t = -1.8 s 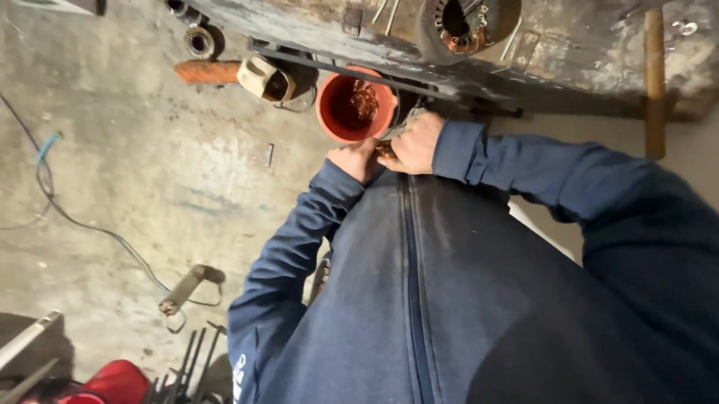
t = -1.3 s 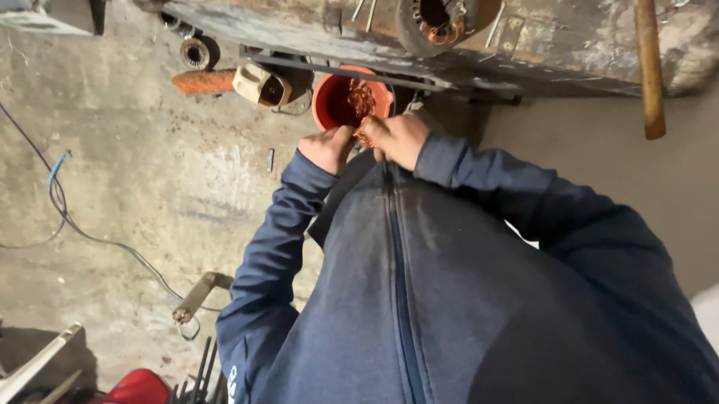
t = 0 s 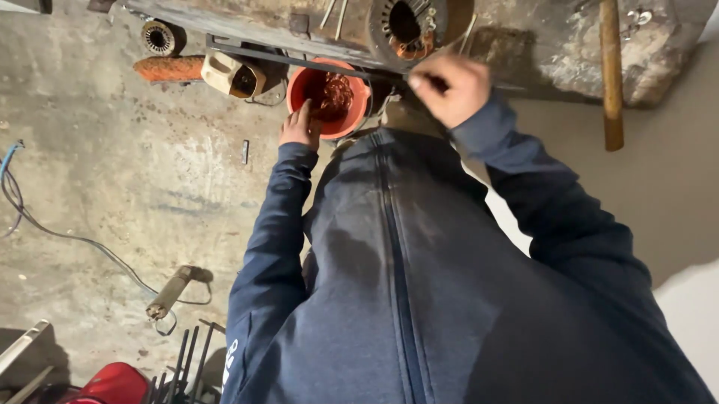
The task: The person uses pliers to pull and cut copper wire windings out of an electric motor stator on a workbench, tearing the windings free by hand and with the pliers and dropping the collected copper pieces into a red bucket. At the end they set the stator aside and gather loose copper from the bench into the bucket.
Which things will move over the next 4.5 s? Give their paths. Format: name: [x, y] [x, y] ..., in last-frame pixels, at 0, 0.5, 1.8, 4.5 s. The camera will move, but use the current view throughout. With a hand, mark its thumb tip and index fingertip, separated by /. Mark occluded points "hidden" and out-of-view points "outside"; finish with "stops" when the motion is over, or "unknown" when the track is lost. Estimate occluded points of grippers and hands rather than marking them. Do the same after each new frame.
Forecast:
electric motor stator: [407, 25] [454, 34] [484, 20] [471, 13]
left hand: [318, 121]/[310, 101] [449, 86]/[424, 2] [488, 66]/outside [459, 35]/[447, 24]
right hand: [413, 79]/[416, 71] [456, 84]/outside [487, 63]/outside outside

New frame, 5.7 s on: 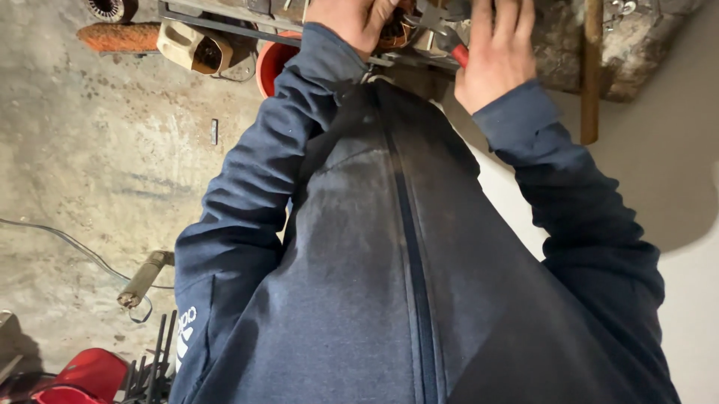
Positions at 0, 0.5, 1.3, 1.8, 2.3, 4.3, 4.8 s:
red and black pliers: [443, 31] [454, 37] [474, 28] [466, 13] [468, 12] outside outside
thick copper wire coil: hidden hidden [412, 29] [420, 4] outside hidden outside
right hand: [475, 64]/outside [483, 63]/[485, 23] [512, 86]/[465, 75] [486, 50]/outside [508, 43]/outside outside [550, 39]/[523, 36]

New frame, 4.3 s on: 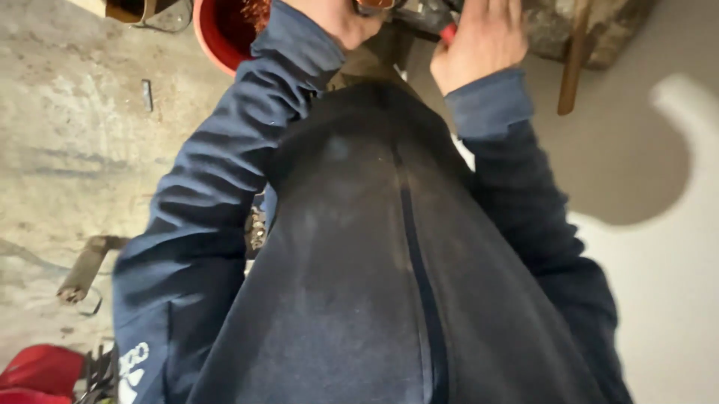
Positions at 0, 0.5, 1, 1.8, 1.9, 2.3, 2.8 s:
red and black pliers: [438, 22] [449, 40] [449, 26] [416, 85] [407, 77] [425, 53] [434, 12]
thick copper wire coil: hidden [395, 12] outside [369, 15] [367, 17] outside outside
right hand: [456, 36]/outside [468, 81]/[447, 74] [503, 53]/[468, 66] [422, 122]/[402, 94] [408, 115]/[396, 85] [421, 92]/[415, 73] [416, 61]/[412, 16]

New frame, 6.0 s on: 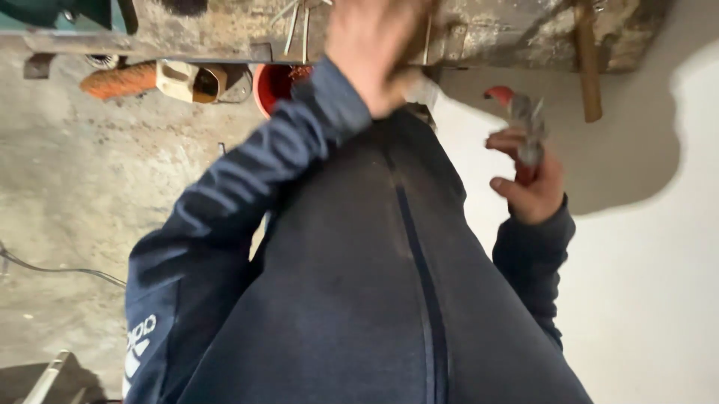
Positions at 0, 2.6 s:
red and black pliers: [521, 126] [476, 43]
right hand: [503, 184]/[507, 131] [489, 64]/[518, 10]

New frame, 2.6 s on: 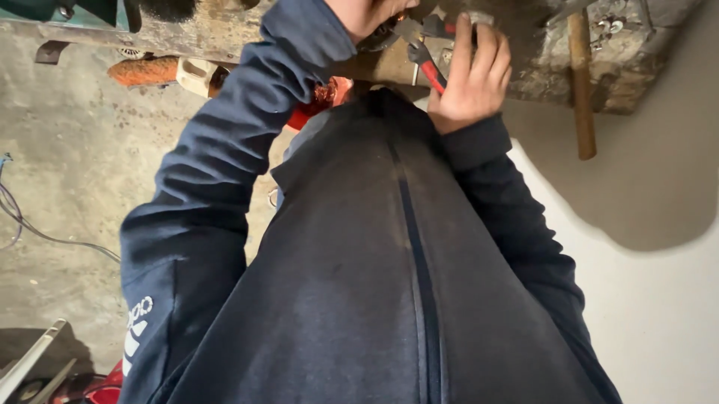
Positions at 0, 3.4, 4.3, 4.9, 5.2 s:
electric motor stator: hidden [267, 57] [267, 57] [253, 73] [248, 79]
red and black pliers: [427, 47] [416, 43] [358, 46] stops
copper winding piece: hidden hidden [303, 169] [302, 142] hidden
copper wire loop: hidden hidden outside [322, 25] [311, 42]
right hand: [443, 70]/[467, 17] [431, 71]/[422, 20] [324, 164]/[302, 146] [288, 164]/[284, 115] [347, 148]/[342, 117]

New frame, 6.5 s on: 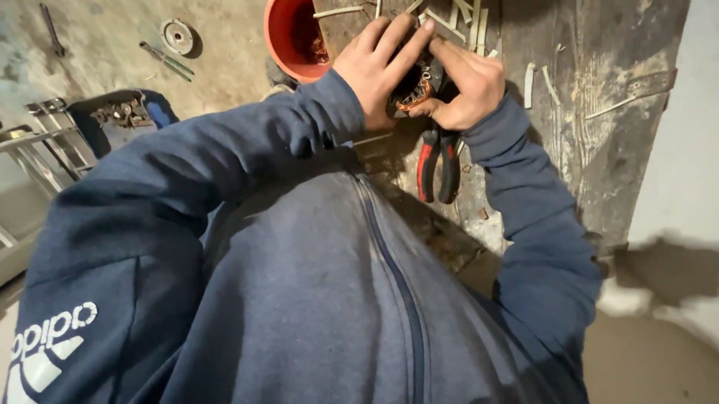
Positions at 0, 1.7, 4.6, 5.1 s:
electric motor stator: [413, 83] [407, 48] [374, 53] [359, 80]
red and black pliers: [438, 155] [432, 154] [356, 140] [366, 138]
copper wire loop: [418, 99] [420, 63] [364, 84] [402, 65]
left hand: [398, 112]/[427, 24] outside [398, 33]/[402, 30] unknown
right hand: [404, 114]/[435, 40] [404, 166]/[439, 150] [370, 175]/[341, 151] [353, 172]/[346, 127]

